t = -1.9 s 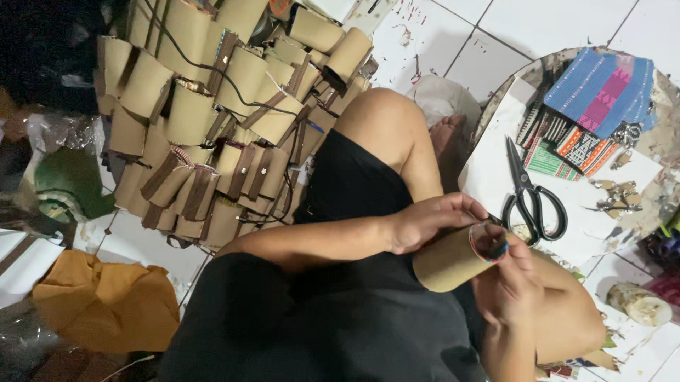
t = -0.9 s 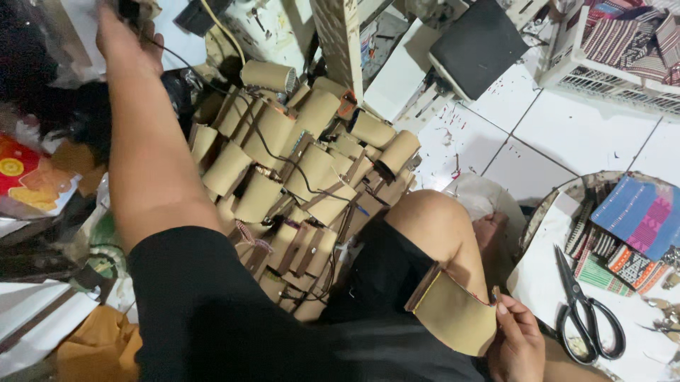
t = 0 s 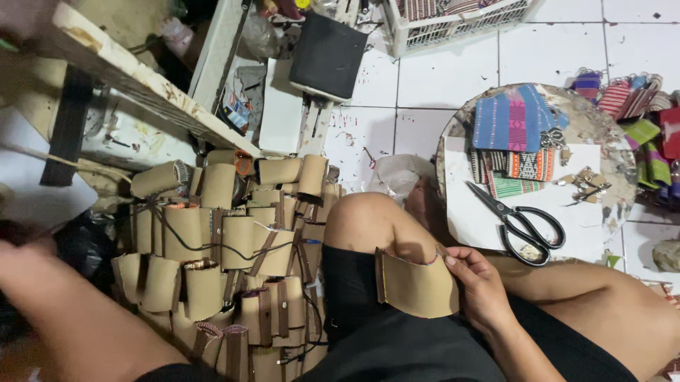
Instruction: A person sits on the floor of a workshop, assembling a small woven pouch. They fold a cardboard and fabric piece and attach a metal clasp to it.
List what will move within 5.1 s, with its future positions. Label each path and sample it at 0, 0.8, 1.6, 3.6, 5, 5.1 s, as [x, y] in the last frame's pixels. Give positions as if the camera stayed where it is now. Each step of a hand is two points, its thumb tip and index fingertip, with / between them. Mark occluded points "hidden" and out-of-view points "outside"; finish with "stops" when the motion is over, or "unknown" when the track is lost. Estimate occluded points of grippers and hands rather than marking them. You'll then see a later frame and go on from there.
tan pouch piece with woven lining and zipper: [418, 284] [416, 320] hidden [518, 273] [510, 317] [502, 310]
black power adapter with cable: hidden [244, 103] [398, 268] hidden hidden hidden
right hand: [449, 260]/[447, 253] [379, 314]/[367, 303] [560, 252]/[536, 241] [529, 290]/[522, 281] [539, 299]/[526, 277] [533, 301]/[525, 276]

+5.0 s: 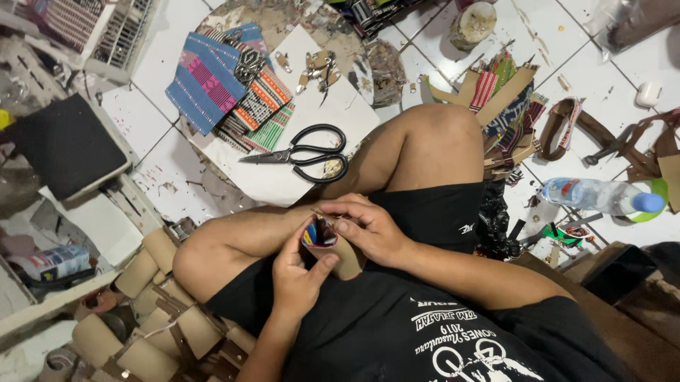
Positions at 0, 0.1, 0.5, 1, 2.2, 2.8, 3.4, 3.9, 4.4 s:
tan pouch piece with woven lining and zipper: [336, 249] [325, 251] [328, 262] [318, 271] [325, 275] [326, 272] [327, 268] [326, 262] [326, 260]
left hand: [336, 256]/[310, 218] [332, 253]/[309, 218] [312, 246]/[313, 223] [307, 250]/[308, 241] [312, 248]/[310, 237] [315, 246]/[312, 236] [313, 247]/[311, 237] [309, 241]/[308, 233] [308, 239]/[307, 231]
right hand: [334, 222]/[321, 208] [331, 228]/[319, 208] [335, 227]/[329, 214] [329, 250]/[317, 242] [324, 245]/[313, 226] [324, 243]/[313, 225] [319, 220]/[315, 216] unknown

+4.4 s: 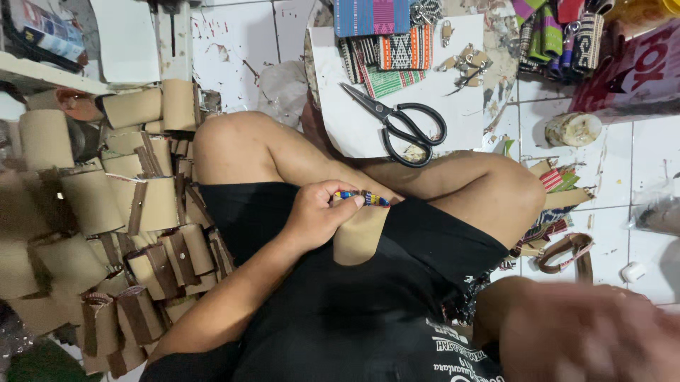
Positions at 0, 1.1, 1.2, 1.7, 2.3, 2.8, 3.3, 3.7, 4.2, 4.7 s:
tan pouch piece with woven lining and zipper: [360, 230] [363, 230] [363, 230] [366, 236] [363, 247] [361, 249] [363, 248] [366, 250] [363, 254] [370, 263]
metal zipper slider with tan tab: hidden [445, 95] [443, 97] [406, 172] [379, 210] [378, 212] [376, 213] [375, 213] [363, 221] [363, 230]
left hand: [359, 202]/[359, 195] [366, 200]/[365, 193] [366, 201]/[364, 192] [367, 208]/[367, 200] [369, 217]/[365, 207] [372, 218]/[370, 211] [368, 216]/[371, 208] [362, 213]/[365, 208] [351, 213]/[352, 206] [356, 227]/[358, 220]
right hand: [566, 131]/[556, 138] [449, 99]/[451, 75] [445, 103]/[451, 86] [398, 179]/[400, 166] [375, 220]/[376, 208] [374, 219]/[376, 214] [376, 217]/[374, 212] [381, 229]/[385, 210] [399, 266]/[386, 252] [405, 255]/[405, 216]

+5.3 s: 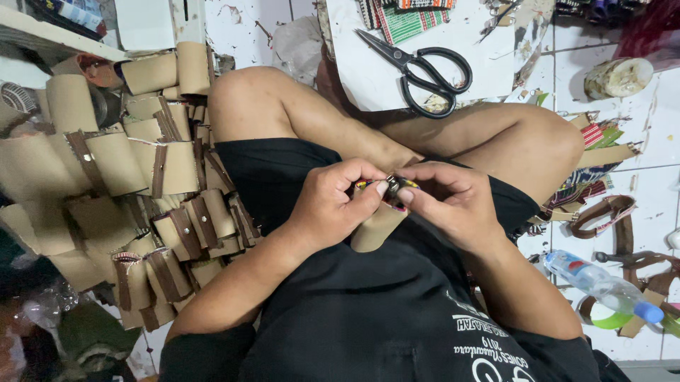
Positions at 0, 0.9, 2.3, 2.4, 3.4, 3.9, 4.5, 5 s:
metal zipper slider with tan tab: [391, 184] [393, 195] [396, 202] [395, 202] [398, 195] [397, 194] [393, 192] [391, 190]
left hand: [381, 183]/[383, 179] [384, 191]/[385, 196] [383, 202]/[391, 191] [383, 201]/[391, 190] [384, 199]/[391, 179] [379, 196]/[386, 176] stops
right hand: [396, 197]/[396, 177] [401, 211]/[394, 183] [403, 211]/[402, 192] [403, 212]/[403, 194] [399, 202]/[396, 186] [398, 200]/[391, 185] [394, 196]/[389, 187] [395, 193]/[393, 188]

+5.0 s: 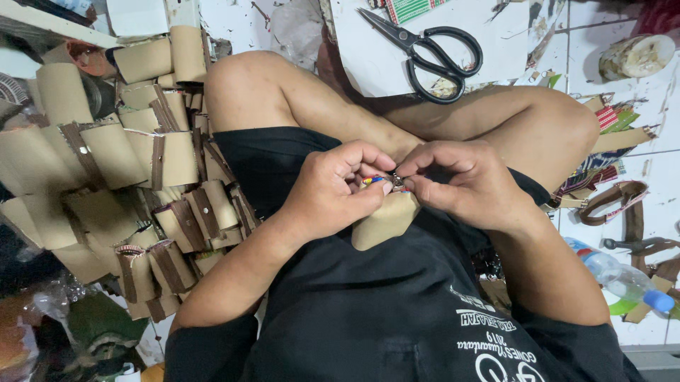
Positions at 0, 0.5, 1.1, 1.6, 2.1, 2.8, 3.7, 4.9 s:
left hand: [380, 186]/[388, 165] [383, 184]/[390, 165] [380, 183]/[385, 166] [378, 189]/[384, 174] [380, 187]/[389, 176] [381, 190]/[390, 185] [382, 190]/[382, 159] [382, 194]/[381, 162]
right hand: [402, 184]/[399, 179] [407, 190]/[403, 171] [399, 182]/[396, 176] [403, 187]/[400, 169] [407, 188]/[403, 161] [398, 188]/[405, 173] [401, 187]/[399, 179] [410, 192]/[398, 178]

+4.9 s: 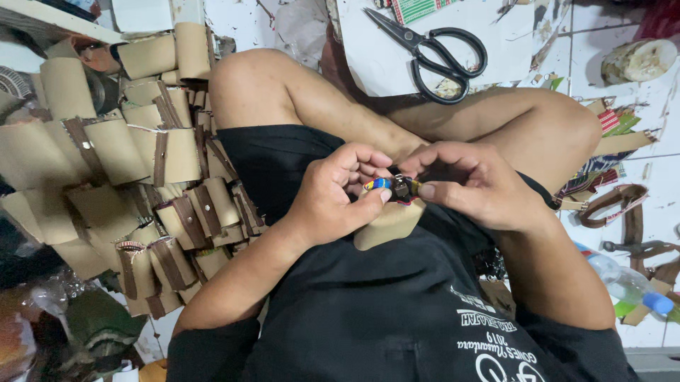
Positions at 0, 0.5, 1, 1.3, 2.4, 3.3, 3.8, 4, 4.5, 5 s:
left hand: [385, 193]/[385, 161] [386, 191]/[389, 164] [388, 192]/[385, 173] [391, 193]/[387, 178] [389, 194]/[399, 180] [392, 193]/[400, 191] [391, 192]/[400, 163] [390, 192]/[394, 162] [393, 194]/[392, 184] [387, 189]/[391, 175]
right hand: [414, 191]/[402, 177] [413, 191]/[407, 168] [403, 197]/[404, 187] [403, 197]/[405, 193] [413, 198]/[403, 187] [409, 194]/[418, 184] [414, 186]/[409, 169] [411, 182]/[404, 173] [406, 200]/[408, 195] [413, 197]/[409, 190]

